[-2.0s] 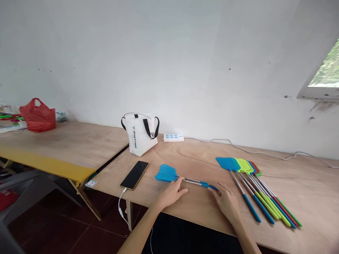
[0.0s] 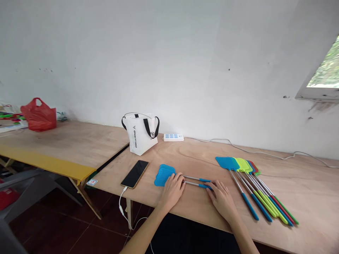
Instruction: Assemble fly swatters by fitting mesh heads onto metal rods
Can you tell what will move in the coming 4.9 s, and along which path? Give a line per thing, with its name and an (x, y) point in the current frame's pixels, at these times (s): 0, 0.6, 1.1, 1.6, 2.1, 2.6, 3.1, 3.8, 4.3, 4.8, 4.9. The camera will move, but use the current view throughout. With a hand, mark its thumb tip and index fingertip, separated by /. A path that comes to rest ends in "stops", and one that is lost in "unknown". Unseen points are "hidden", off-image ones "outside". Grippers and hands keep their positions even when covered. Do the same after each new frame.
left hand: (184, 182)/(184, 183) (184, 183)/(185, 178) (183, 182)/(183, 177) (183, 182)/(183, 176) (183, 182)/(183, 176) (183, 182)/(183, 175) (187, 186)/(186, 187) stops
right hand: (208, 189)/(204, 186) (209, 189)/(204, 185) (211, 190)/(203, 182) (212, 187)/(207, 183) (213, 187)/(211, 185) (212, 187)/(210, 189) stops

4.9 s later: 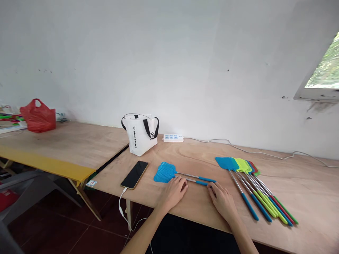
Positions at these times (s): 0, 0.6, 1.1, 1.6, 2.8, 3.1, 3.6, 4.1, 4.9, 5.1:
blue fly swatter: (186, 180) (186, 180) (187, 180) (188, 177) (220, 173) (220, 178) (220, 176) (223, 177) stops
blue fly swatter: (187, 176) (187, 176) (187, 176) (193, 172) (228, 173) (226, 178) stops
right hand: (210, 188)/(208, 190) (210, 188)/(208, 190) (206, 189)/(204, 183) (208, 188)/(207, 188) (232, 187)/(232, 188) (228, 195)/(230, 195) (228, 191)/(229, 193) (222, 190)/(220, 189) (211, 188)/(209, 188) (217, 187)/(218, 185)

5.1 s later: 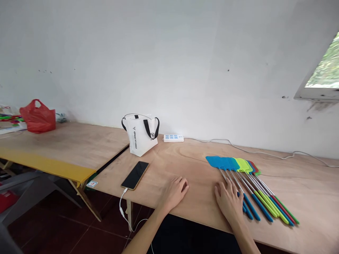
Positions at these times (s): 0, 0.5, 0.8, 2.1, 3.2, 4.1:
stack of blue mesh heads: hidden hidden hidden (221, 161) (239, 150) (230, 151)
bundle of blue-handled metal rods: hidden hidden hidden (235, 184) (222, 191) (212, 191)
left hand: (188, 187)/(187, 188) (188, 187)/(188, 188) (188, 187)/(187, 189) (186, 186)/(187, 188) (203, 199)/(201, 200) (213, 208)/(215, 216)
right hand: (218, 188)/(219, 185) (231, 189)/(234, 182) (232, 189)/(236, 186) (239, 192)/(236, 187) (220, 181)/(221, 176) (212, 184)/(211, 177)

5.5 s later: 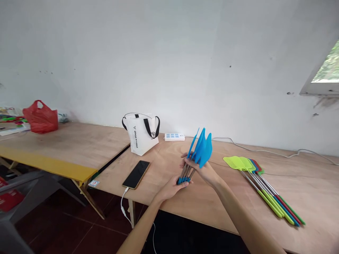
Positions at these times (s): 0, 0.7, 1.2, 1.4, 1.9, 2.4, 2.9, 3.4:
stack of blue mesh heads: (202, 148) (200, 146) (194, 146) (193, 146) (195, 141) (190, 140) (185, 139) (169, 169)
bundle of blue-handled metal rods: (186, 174) (186, 176) (183, 178) (183, 178) (184, 176) (183, 175) (188, 179) (197, 178)
left hand: (190, 183)/(192, 180) (190, 184)/(192, 179) (189, 191)/(191, 180) (191, 190)/(191, 180) (192, 184)/(193, 184) (190, 184)/(191, 172) (191, 197)/(190, 188) (161, 162)/(178, 165)
right hand: (186, 159)/(182, 157) (185, 155)/(178, 163) (180, 156)/(173, 164) (179, 158)/(172, 166) (185, 162)/(178, 162) (182, 164)/(178, 167) (185, 163)/(183, 168) (190, 179)/(194, 185)

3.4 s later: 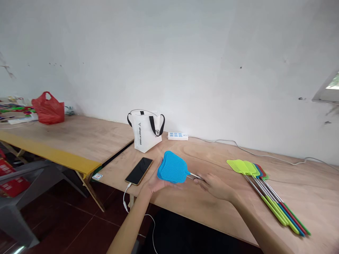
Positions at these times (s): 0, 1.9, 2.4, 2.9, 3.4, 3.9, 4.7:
stack of blue mesh heads: (173, 168) (181, 211) (96, 192) (178, 158) (177, 144) (179, 145) (177, 151)
bundle of blue-handled metal rods: (200, 179) (245, 201) (261, 186) (271, 175) (251, 156) (248, 153) (242, 176)
right hand: (193, 179)/(197, 186) (208, 209)/(209, 217) unknown

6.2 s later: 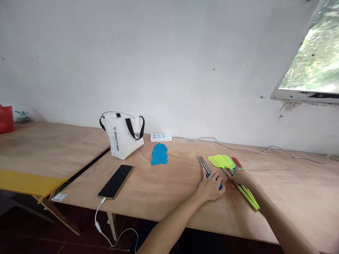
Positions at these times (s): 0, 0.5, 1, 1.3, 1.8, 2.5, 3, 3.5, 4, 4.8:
stack of lime green mesh heads: (221, 162) (225, 160) (206, 147) (183, 165) (167, 192) (135, 230) (141, 223) (156, 171) (160, 159) (160, 169)
bundle of green-handled metal rods: (242, 188) (241, 188) (238, 182) (219, 195) (200, 197) (206, 210) (211, 210) (264, 168) (241, 180) (240, 184)
left hand: (228, 190)/(224, 183) (229, 189)/(223, 180) (186, 154)/(199, 157) (178, 151)/(199, 162) (162, 175)/(181, 168) (117, 210)/(157, 193) (122, 220)/(159, 206) unknown
right hand: (229, 177)/(232, 174) (232, 174)/(232, 172) (218, 165)/(221, 172) (203, 182)/(211, 188) (191, 198)/(191, 204) (185, 216)/(182, 229) (184, 219)/(190, 229) (259, 173)/(255, 173) (240, 182)/(234, 177) (239, 185)/(232, 181)

